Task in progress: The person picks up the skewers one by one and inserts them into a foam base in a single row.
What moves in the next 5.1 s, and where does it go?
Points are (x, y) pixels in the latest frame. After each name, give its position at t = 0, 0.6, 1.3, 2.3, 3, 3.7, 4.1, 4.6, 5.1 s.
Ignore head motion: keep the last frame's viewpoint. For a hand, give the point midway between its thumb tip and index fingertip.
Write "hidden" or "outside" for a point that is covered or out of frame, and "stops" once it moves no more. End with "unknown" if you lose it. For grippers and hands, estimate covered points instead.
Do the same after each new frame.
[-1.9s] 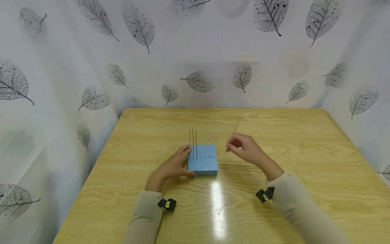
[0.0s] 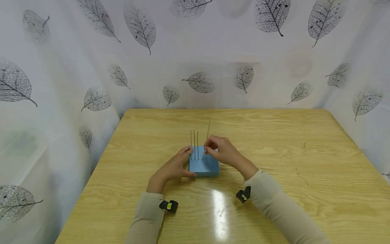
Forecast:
thin wooden skewer: (207, 137) (205, 142) (203, 145) stops
right hand: (204, 148) (203, 153) (202, 157) (212, 154) (225, 152) (241, 154) (248, 157) (256, 160) (258, 165)

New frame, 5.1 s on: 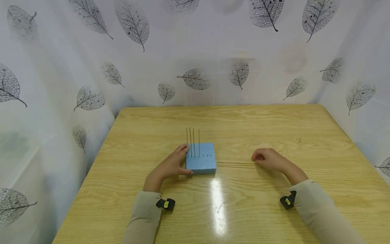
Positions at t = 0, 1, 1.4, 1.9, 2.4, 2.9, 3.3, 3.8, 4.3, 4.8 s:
thin wooden skewer: (243, 163) (242, 157) (240, 145) (240, 136) (234, 131) (225, 129) (215, 131) (209, 133) (209, 135) (204, 141)
right hand: (254, 161) (252, 158) (250, 151) (243, 146) (232, 143) (221, 141) (211, 142) (206, 143) (205, 145) (203, 152)

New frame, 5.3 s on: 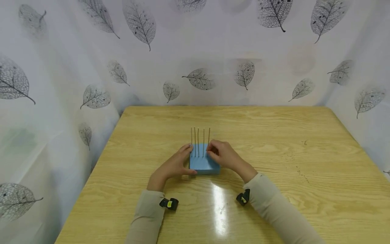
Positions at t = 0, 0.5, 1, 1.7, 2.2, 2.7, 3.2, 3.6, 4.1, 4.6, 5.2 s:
thin wooden skewer: (247, 167) (247, 167) (247, 167) (247, 167) (247, 167) (247, 167) (247, 167) (246, 164) (245, 155) (245, 141) (238, 133)
right hand: (207, 152) (214, 151) (229, 151) (249, 153) (258, 155) (259, 162) (255, 166) (255, 165) (254, 157) (246, 147) (233, 142)

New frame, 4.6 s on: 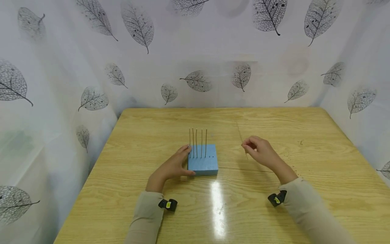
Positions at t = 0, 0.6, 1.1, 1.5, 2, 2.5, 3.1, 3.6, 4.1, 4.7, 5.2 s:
thin wooden skewer: (243, 141) (235, 134) (224, 132) (216, 134) (214, 136) (211, 141) stops
right hand: (243, 147) (231, 142) (219, 142) (213, 143) (210, 144) (209, 152) (209, 153) (217, 152) (234, 156) (251, 162) (257, 167)

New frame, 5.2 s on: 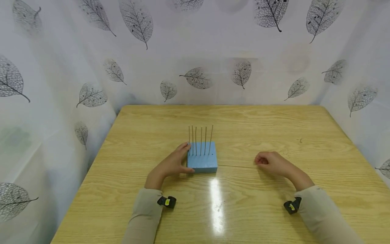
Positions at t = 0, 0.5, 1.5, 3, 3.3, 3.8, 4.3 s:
thin wooden skewer: (244, 167) (244, 165) (244, 150) (228, 130) (222, 133) (215, 138) (214, 140)
right hand: (256, 165) (256, 167) (252, 154) (220, 143) (216, 145) (213, 150) (212, 152)

